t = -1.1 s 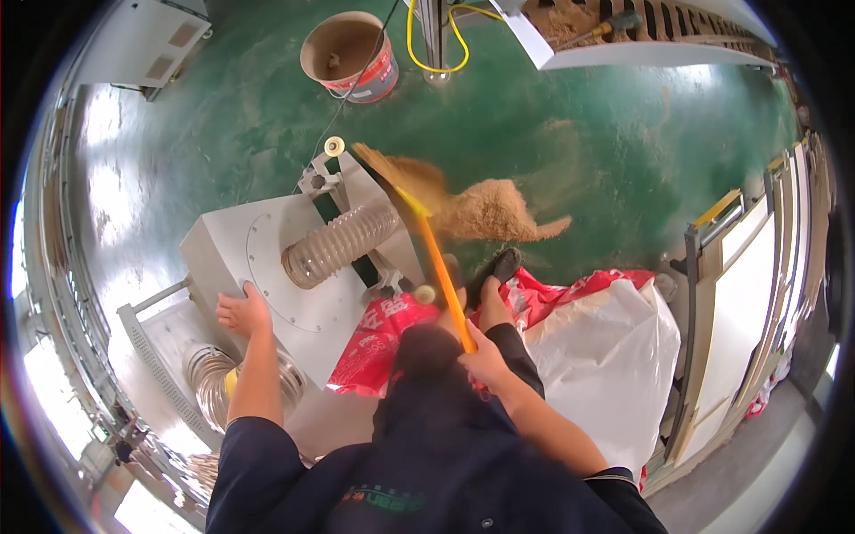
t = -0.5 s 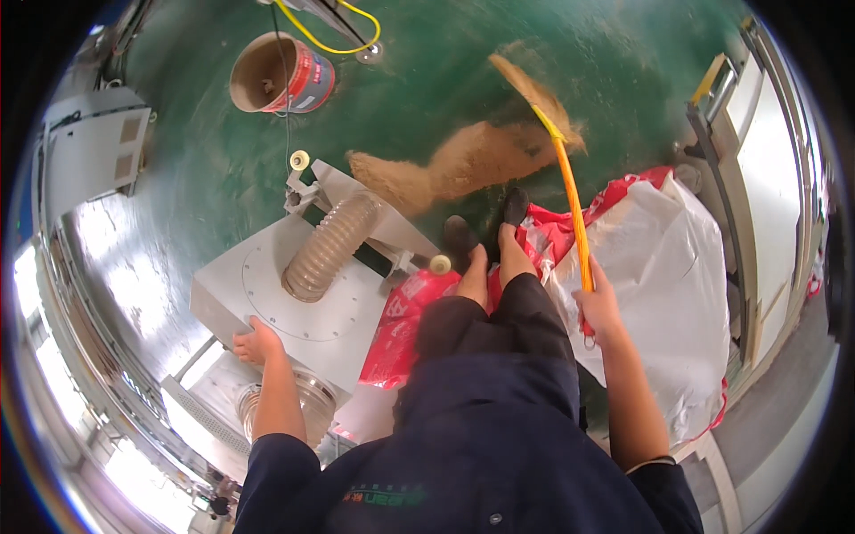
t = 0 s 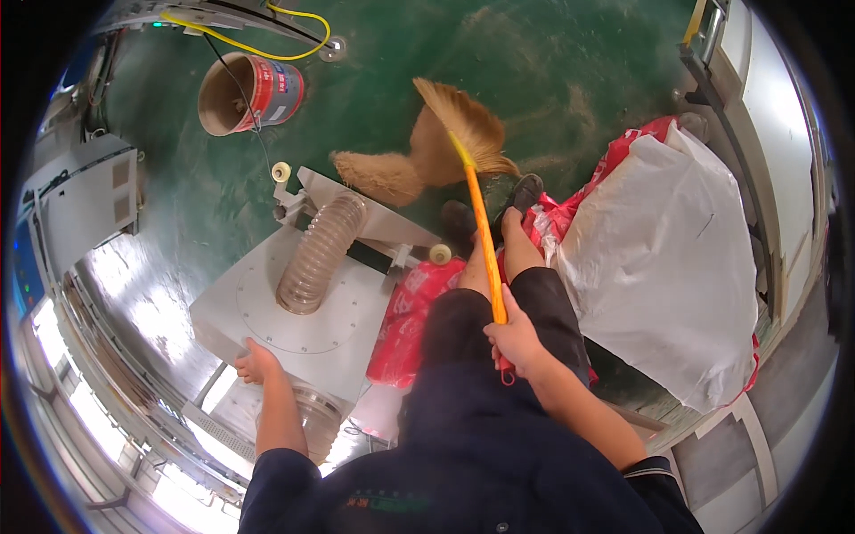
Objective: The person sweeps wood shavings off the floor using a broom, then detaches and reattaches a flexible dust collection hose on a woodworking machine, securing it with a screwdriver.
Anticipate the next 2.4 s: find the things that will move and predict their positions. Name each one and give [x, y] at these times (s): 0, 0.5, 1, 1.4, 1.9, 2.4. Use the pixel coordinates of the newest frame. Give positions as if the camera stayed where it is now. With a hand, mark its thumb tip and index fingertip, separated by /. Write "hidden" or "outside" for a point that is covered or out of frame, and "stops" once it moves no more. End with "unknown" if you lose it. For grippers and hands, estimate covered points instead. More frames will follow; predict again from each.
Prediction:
straw broom with orange handle: [473, 187] [436, 209] [440, 213] [435, 218] [430, 221] [427, 227]
right hand: [488, 333]/[507, 289] [468, 356]/[478, 314] [480, 361]/[486, 320] [480, 364]/[486, 324] stops

